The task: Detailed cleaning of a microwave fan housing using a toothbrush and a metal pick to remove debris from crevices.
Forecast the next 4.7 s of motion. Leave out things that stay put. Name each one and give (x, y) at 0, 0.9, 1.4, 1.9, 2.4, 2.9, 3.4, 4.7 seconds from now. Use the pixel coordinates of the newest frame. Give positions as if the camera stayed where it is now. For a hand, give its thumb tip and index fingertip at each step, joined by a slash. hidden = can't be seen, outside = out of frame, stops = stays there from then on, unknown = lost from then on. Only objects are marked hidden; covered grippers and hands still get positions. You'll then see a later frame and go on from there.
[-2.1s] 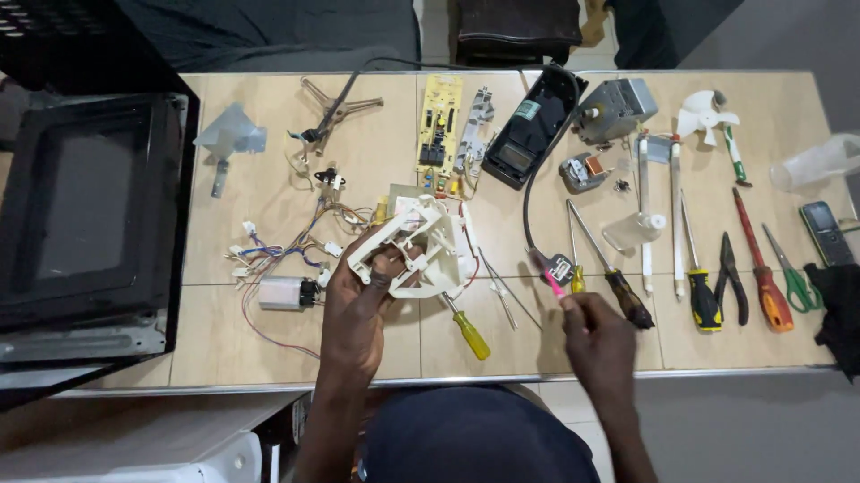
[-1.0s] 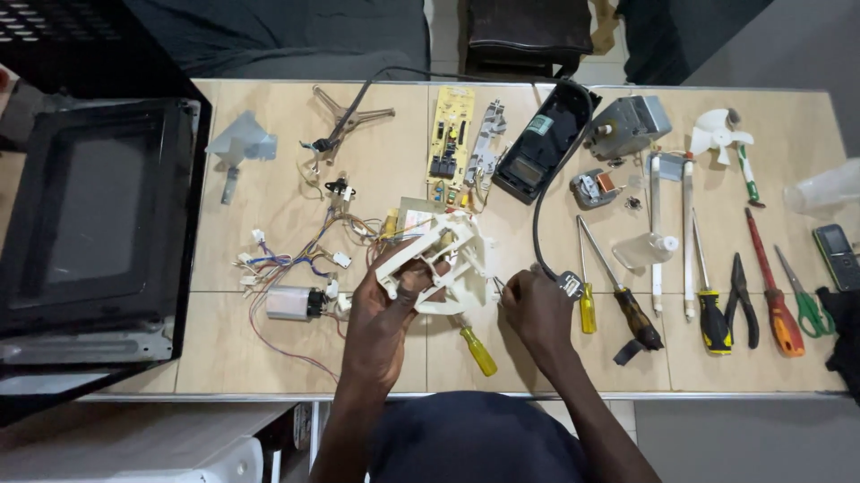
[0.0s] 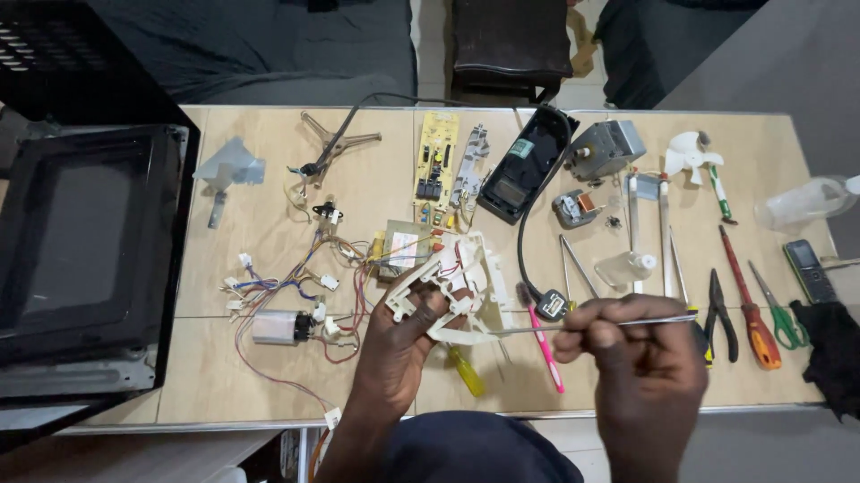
thin metal pick: (591, 325) (532, 327) (531, 325) (537, 319) stops
right hand: (598, 322)/(611, 321) (534, 322)/(539, 320) (533, 319)/(538, 315) (524, 323)/(541, 310) (516, 325)/(533, 313) (514, 323)/(526, 315) (512, 323)/(523, 314) (520, 319)/(531, 311)

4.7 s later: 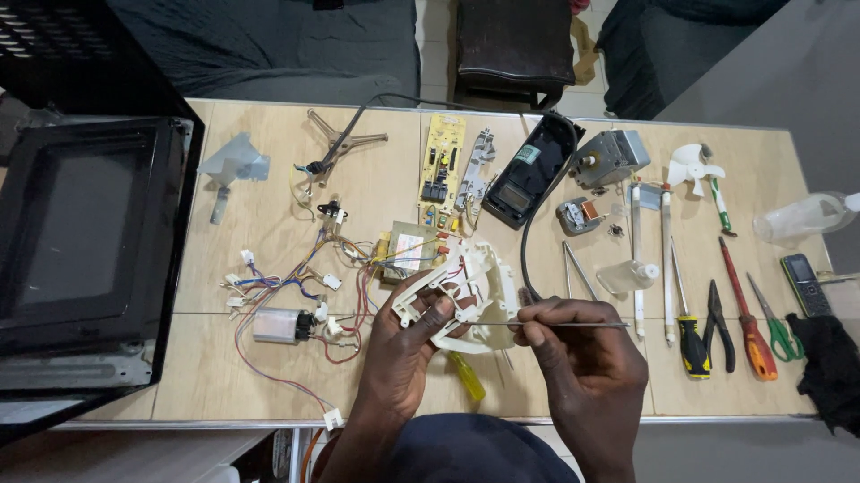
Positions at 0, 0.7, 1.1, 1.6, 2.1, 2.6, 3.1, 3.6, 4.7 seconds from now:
white plastic fan housing: (460, 297) (461, 298) (465, 305) (465, 303) (465, 303) (471, 302) (476, 304) (480, 310) (504, 317)
thin metal pick: (548, 323) (540, 325) (535, 324) (536, 322) (537, 324) (541, 323) (547, 327) (562, 340) (600, 373)
left hand: (450, 304)/(439, 270) (453, 307)/(437, 273) (459, 313)/(443, 280) (462, 312)/(443, 278) (465, 310)/(451, 278) (471, 311)/(453, 278) (477, 317)/(460, 281) (481, 324)/(464, 289) (493, 323)/(483, 297)
right hand: (533, 326)/(544, 317) (520, 322)/(527, 315) (512, 326)/(521, 316) (502, 320)/(505, 307) (501, 319)/(508, 312) (503, 316)/(509, 309) (507, 320)/(516, 312) (520, 329)/(530, 327) (553, 352)/(571, 354)

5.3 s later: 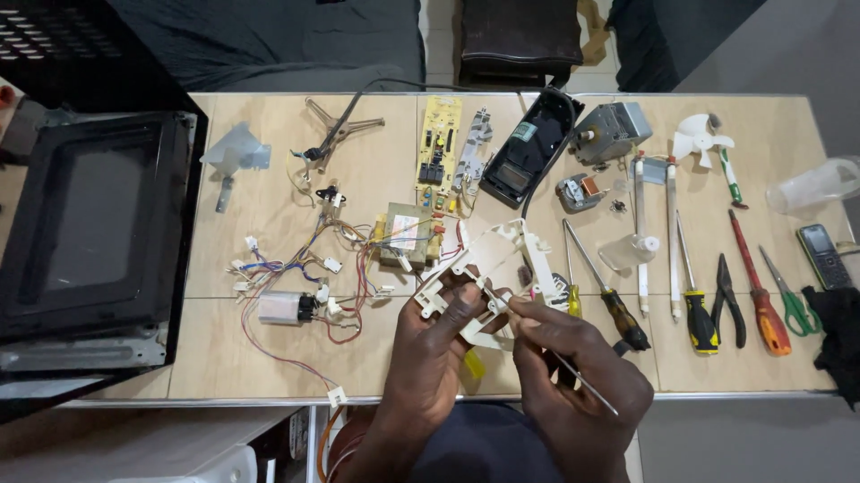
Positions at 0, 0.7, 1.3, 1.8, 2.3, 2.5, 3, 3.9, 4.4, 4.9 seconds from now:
white plastic fan housing: (486, 283) (490, 280) (502, 314) (504, 323) (501, 323) stops
thin metal pick: (558, 357) (574, 353) (663, 321) (625, 347) (619, 337) (617, 334) (618, 335) (608, 341) stops
left hand: (473, 291)/(453, 279) (473, 288)/(475, 278) (479, 290)/(482, 272) (495, 299)/(492, 284) (494, 304)/(497, 277) (493, 303)/(492, 272) (492, 302)/(491, 277) (487, 300)/(482, 271) stops
right hand: (516, 333)/(520, 332) (524, 321)/(531, 325) (600, 312)/(631, 313) (552, 319)/(573, 327) (550, 311)/(573, 321) (547, 310)/(569, 320) (542, 312)/(563, 322) (538, 316)/(555, 322) (547, 317)/(568, 330) (545, 314)/(562, 322)

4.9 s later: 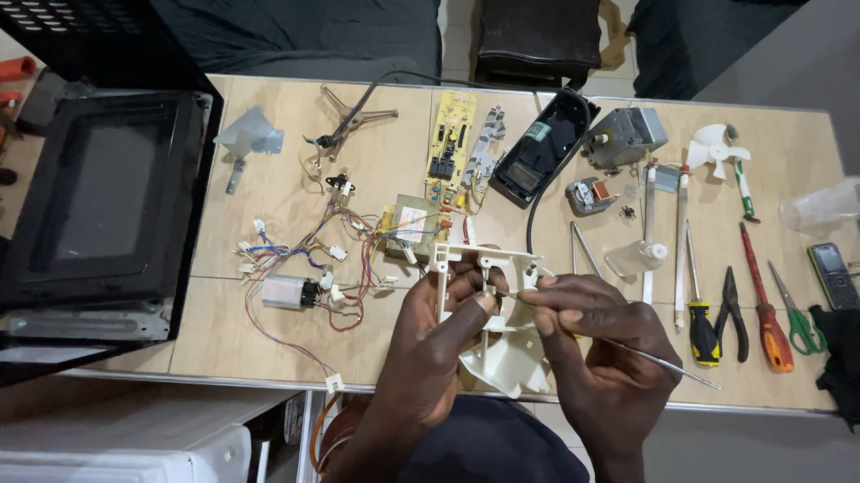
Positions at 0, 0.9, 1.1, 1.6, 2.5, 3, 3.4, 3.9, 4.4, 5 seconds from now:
white plastic fan housing: (494, 317) (495, 315) (495, 316) (496, 316) (493, 317) (490, 315) (491, 306) (493, 307) (473, 291) (486, 268)
pink toothbrush: (551, 356) (551, 356) (551, 356) (551, 356) (551, 356) (551, 356) (551, 356) (542, 327) (538, 312) (559, 318)
thin metal pick: (607, 341) (605, 340) (607, 338) (602, 339) (603, 346) (591, 338) (680, 305) hidden hidden hidden
left hand: (489, 296)/(485, 267) (484, 292)/(480, 262) (486, 297)/(485, 261) (485, 295)/(482, 262) (482, 297)/(478, 266) (479, 293)/(476, 266) (461, 286)/(467, 258) (458, 287)/(464, 257) (423, 255)/(451, 247) (447, 277)/(450, 256)
right hand: (545, 311)/(561, 320) (539, 310)/(553, 317) (541, 310)/(557, 316) (538, 307)/(559, 322) (537, 315)/(547, 322) (524, 308)/(545, 322) (652, 288)/(681, 294) (535, 297)/(531, 297) (540, 331)/(548, 330) (589, 366)/(584, 347)

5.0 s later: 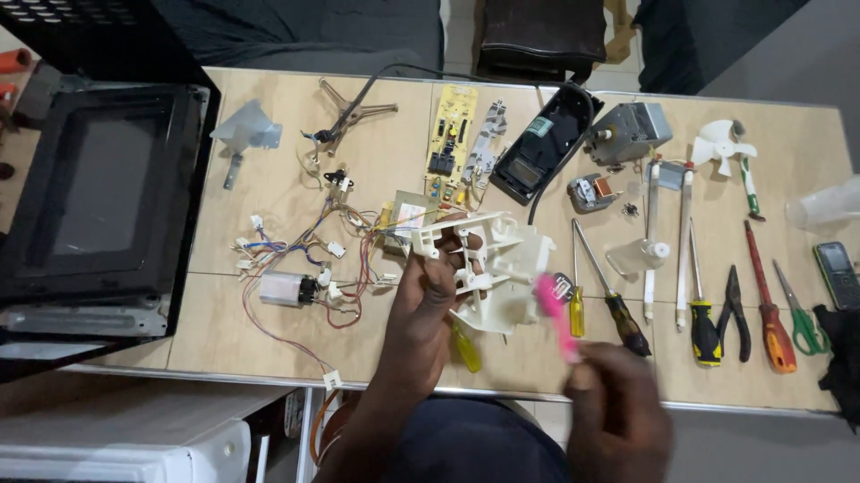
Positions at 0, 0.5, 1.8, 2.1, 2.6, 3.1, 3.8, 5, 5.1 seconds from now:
white plastic fan housing: (484, 268) (480, 258) (486, 269) (469, 284) (518, 317) (536, 345) (477, 333) (488, 322) (489, 324)
pink toothbrush: (558, 319) (494, 300) (540, 322) (537, 320) (532, 317) (526, 313) stops
thin metal pick: hidden hidden hidden hidden hidden hidden (580, 311) (564, 301) (576, 303)
left hand: (443, 277)/(448, 255) (471, 271)/(458, 236) (433, 274)/(446, 240) (394, 272)/(417, 224) (454, 323)/(468, 251) (450, 327)/(457, 269) (452, 271)/(458, 256) (484, 271)/(488, 247) (483, 270)/(487, 246)
right hand: (587, 369)/(583, 349) (526, 345)/(515, 346) (537, 332)/(549, 325) (505, 322)/(511, 258) (505, 314)/(506, 271) (551, 319)/(553, 300) (519, 280)/(525, 287) (526, 272)/(508, 271) (528, 272)/(517, 277)

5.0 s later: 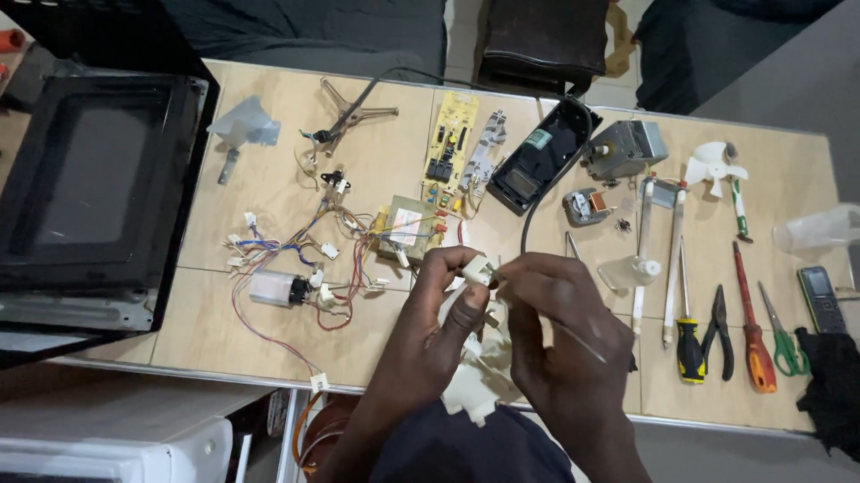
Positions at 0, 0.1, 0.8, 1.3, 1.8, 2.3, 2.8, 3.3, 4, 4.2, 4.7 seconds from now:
white plastic fan housing: (480, 338) (480, 340) (484, 341) (487, 352) (481, 359) (473, 370) (483, 365) (488, 349) (493, 338) (489, 324) (487, 327)
thin metal pick: (558, 323) (569, 327) (565, 328) (644, 350) (593, 349) (568, 382) (563, 393) (584, 352) (579, 343) (627, 371) (600, 355)
left hand: (478, 288)/(483, 262) (477, 287)/(482, 260) (485, 291)/(485, 262) (462, 287)/(475, 265) (454, 296)/(469, 283) (452, 310)/(461, 297) (470, 310)/(472, 296) (489, 320)/(477, 292) (478, 307)/(473, 282) (459, 286)/(455, 271) (469, 300)/(465, 272)
right hand: (521, 292)/(503, 291) (523, 292)/(512, 297) (530, 296)/(510, 299) (578, 301)/(608, 327) (534, 314)/(547, 323) (504, 333)/(506, 341) (501, 333)/(499, 341) (520, 310)/(531, 314) (531, 315)/(522, 323) (565, 329)/(558, 355) (540, 308)/(547, 325)

